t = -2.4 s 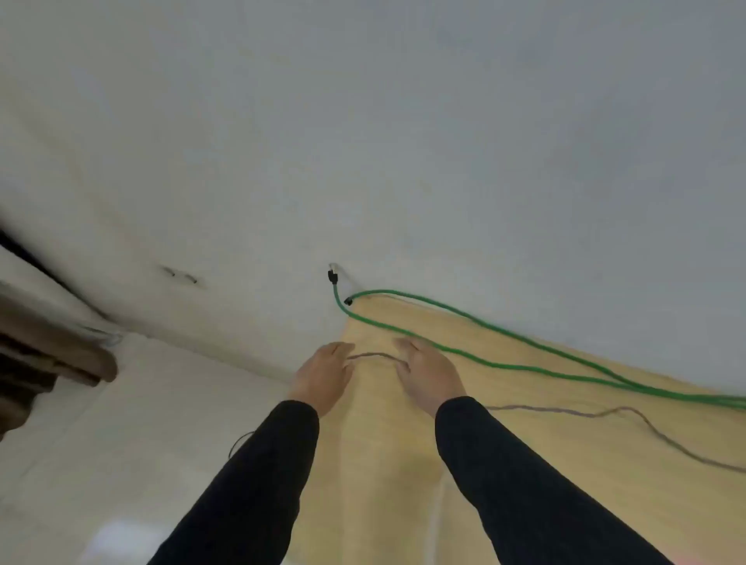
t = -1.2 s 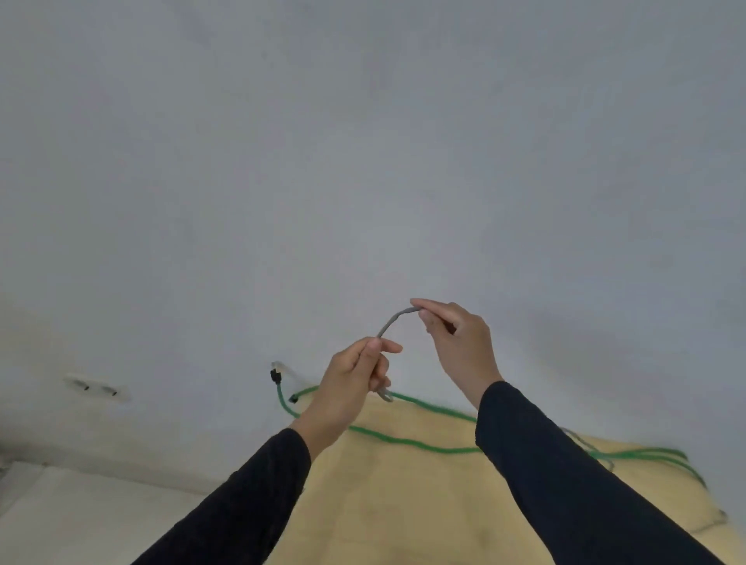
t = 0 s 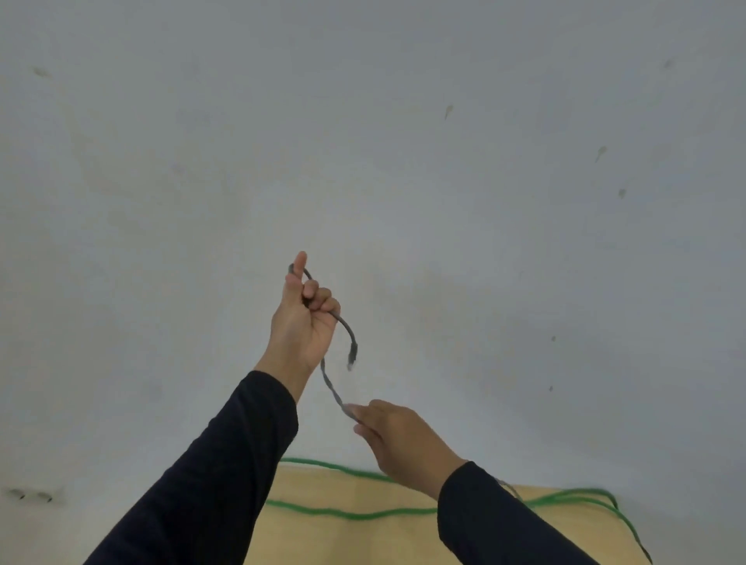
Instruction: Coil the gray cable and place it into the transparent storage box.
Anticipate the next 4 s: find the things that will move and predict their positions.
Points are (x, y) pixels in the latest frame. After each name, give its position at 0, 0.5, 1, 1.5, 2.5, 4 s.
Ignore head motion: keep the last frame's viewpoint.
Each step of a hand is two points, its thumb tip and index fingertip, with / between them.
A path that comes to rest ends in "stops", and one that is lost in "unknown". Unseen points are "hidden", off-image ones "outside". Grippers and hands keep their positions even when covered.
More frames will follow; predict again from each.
gray cable: (332, 390) (416, 399) (416, 371) (330, 324) (384, 379) (391, 326)
left hand: (292, 272)/(312, 252) (383, 366)/(421, 365) (376, 357)/(408, 363) (293, 269)/(311, 255) (352, 358)/(383, 361) (354, 300)/(380, 311)
right hand: (358, 416)/(343, 395) (412, 335)/(402, 333) (414, 323)/(397, 334) (353, 426)/(344, 406) (402, 337)/(383, 331) (388, 381)/(369, 392)

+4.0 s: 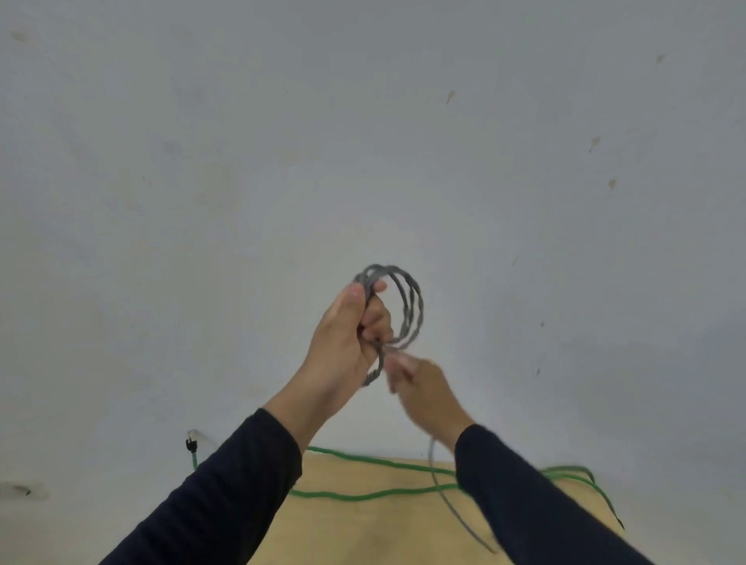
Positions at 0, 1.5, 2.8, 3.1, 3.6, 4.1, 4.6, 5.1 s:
gray cable: (394, 309) (399, 371) (361, 329) (393, 382) (369, 381) (381, 392) (366, 367) (367, 386)
left hand: (360, 282)/(387, 292) (378, 330)/(394, 341) (343, 310)/(349, 316) (359, 350)/(384, 367) (341, 339)/(358, 336) (355, 348)/(371, 345) (336, 328)/(351, 325) (336, 352)/(352, 349)
right hand: (388, 364)/(370, 374) (389, 326)/(375, 326) (352, 396)/(357, 400) (376, 343)/(374, 324) (394, 344)/(367, 336) (408, 322)/(391, 322) (382, 354)/(361, 340) (374, 362)/(360, 343)

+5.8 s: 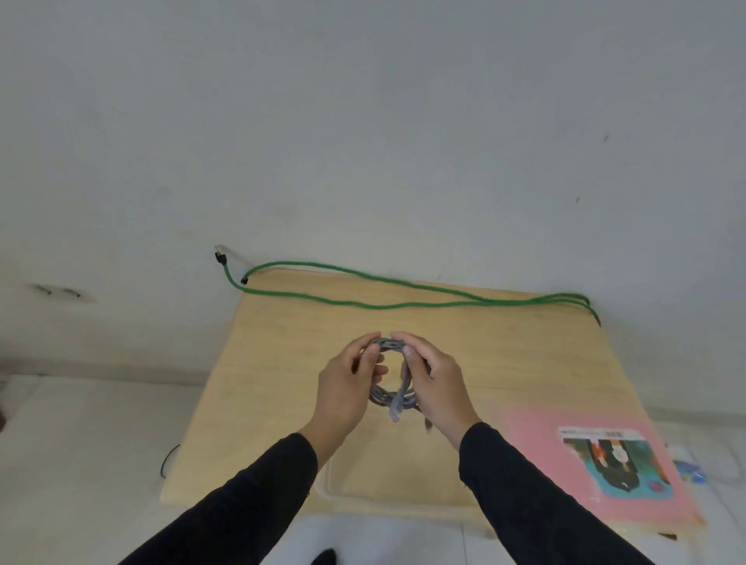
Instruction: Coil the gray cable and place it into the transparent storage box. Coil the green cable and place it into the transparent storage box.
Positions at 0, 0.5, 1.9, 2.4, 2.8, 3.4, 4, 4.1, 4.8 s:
gray cable: (393, 375) (386, 435) (375, 425) (376, 438) (376, 438) hidden hidden hidden hidden
green cable: (414, 304) (414, 304) (414, 304) (414, 304) (414, 304) (418, 301) (369, 177) (379, 158) (417, 169)
left hand: (373, 344)/(381, 334) (364, 408)/(368, 398) (368, 441)/(365, 417) (285, 332)/(284, 322) (260, 314)/(267, 295) (261, 289)/(271, 286) (334, 183)/(348, 201) (346, 150)/(365, 162) (428, 111)/(438, 151)
right hand: (407, 347)/(389, 336) (394, 411)/(376, 404) (388, 421)/(386, 407) (335, 327)/(336, 306) (301, 304)/(302, 286) (310, 298)/(303, 285) (387, 160)/(374, 151) (413, 164)/(398, 146) (443, 139)/(429, 133)

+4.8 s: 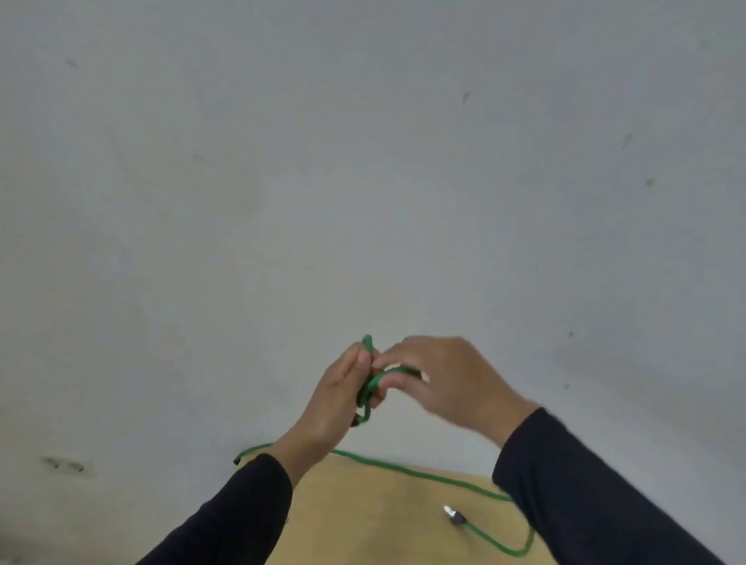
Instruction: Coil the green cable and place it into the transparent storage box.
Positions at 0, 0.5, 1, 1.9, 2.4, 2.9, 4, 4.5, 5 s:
green cable: (379, 376) (387, 327) (321, 357) (307, 296) (357, 378) (369, 370) (352, 360) (352, 379) (406, 547)
left hand: (370, 344)/(381, 376) (347, 289)/(377, 299) (314, 290)/(338, 292) (286, 251)/(317, 243) (362, 348)/(361, 381) (335, 334)/(360, 321) (322, 327)/(346, 317) (318, 352)/(340, 340) (380, 511)/(389, 489)
right hand: (375, 376)/(368, 366) (401, 308)/(387, 286) (328, 407)/(314, 388) (339, 400)/(321, 370) (356, 357)/(345, 318) (384, 325)/(367, 327) (387, 344)/(360, 338) (379, 372)/(376, 342) (441, 533)/(433, 502)

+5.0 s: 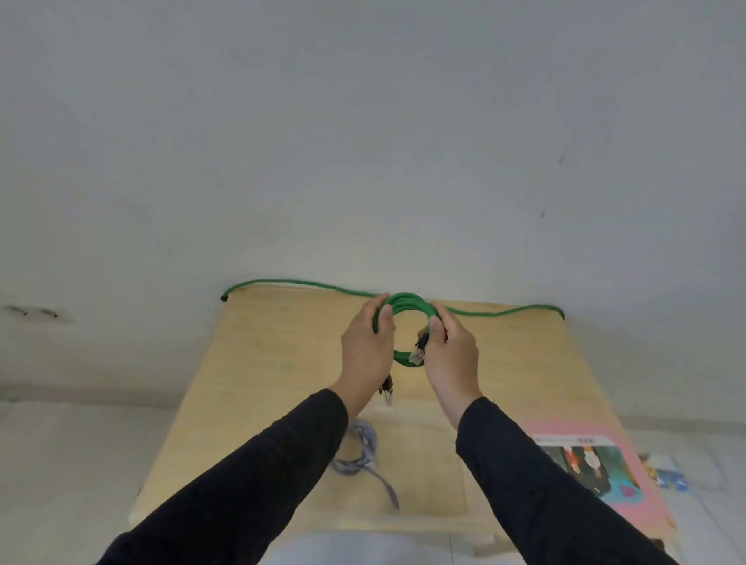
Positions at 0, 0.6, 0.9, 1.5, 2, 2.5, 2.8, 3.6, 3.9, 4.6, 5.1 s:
green cable: (407, 330) (429, 442) (428, 451) (426, 443) (438, 466) (421, 462) hidden hidden hidden hidden hidden
green cable: (371, 295) (371, 295) (371, 295) (371, 295) (371, 295) (371, 295) (371, 295) (374, 297) (386, 288) (382, 229) (414, 196)
left hand: (385, 305)/(390, 292) (408, 426)/(400, 406) (405, 432)/(402, 414) (416, 438)/(407, 414) (412, 453)/(405, 444) (293, 324)/(286, 322) (238, 290)/(239, 280) (240, 279)/(249, 275) (253, 251)/(258, 255) (346, 136)/(359, 132) (394, 171)/(407, 182)
right hand: (437, 317)/(429, 299) (452, 428)/(448, 402) (451, 434)/(443, 419) (434, 448)/(436, 425) (446, 449)/(441, 432) (361, 316)/(364, 296) (301, 285)/(305, 269) (281, 287)/(272, 280) (288, 239)/(281, 238) (384, 228)/(372, 230) (395, 190)/(398, 173)

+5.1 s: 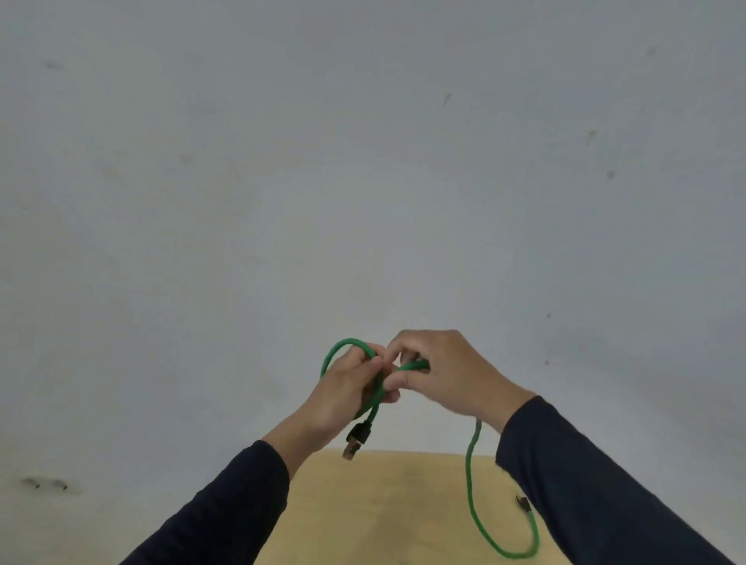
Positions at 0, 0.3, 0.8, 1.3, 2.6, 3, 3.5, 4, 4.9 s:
green cable: (408, 367) (413, 364) (404, 366) (341, 340) (334, 330) (374, 378) (377, 358) (385, 374) (371, 381)
left hand: (381, 359)/(393, 368) (377, 372)/(372, 386) (361, 330)/(385, 350) (328, 303)/(344, 317) (312, 294)/(333, 307) (350, 343)/(357, 370) (330, 324)/(353, 314) (347, 336)/(369, 327) (326, 357)/(344, 346)
right hand: (381, 381)/(382, 365) (371, 376)/(351, 336) (379, 319)/(377, 338) (328, 408)/(333, 406) (321, 404)/(327, 395) (350, 348)/(340, 329) (390, 320)/(365, 315) (410, 318)/(395, 318) (378, 366)/(376, 340)

